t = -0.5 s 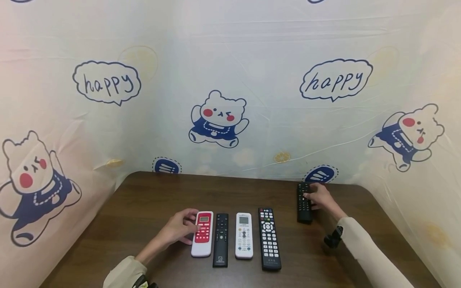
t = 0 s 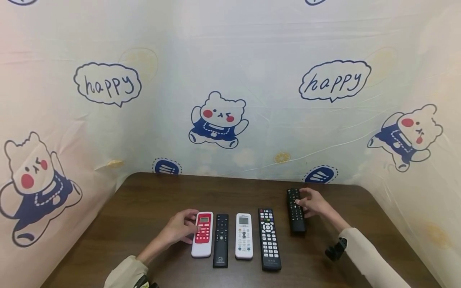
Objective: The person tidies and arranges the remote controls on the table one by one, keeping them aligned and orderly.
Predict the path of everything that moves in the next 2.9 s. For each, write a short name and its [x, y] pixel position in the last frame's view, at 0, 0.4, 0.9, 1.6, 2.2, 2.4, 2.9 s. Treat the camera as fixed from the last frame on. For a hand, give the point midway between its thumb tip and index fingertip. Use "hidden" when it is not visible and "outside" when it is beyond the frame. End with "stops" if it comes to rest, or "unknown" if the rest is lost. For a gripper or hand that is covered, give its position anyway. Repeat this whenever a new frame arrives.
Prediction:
black remote control: [296, 211] [294, 218] [290, 227] [290, 236] stops
right hand: [293, 196] [290, 203] [286, 210] [284, 218] stops

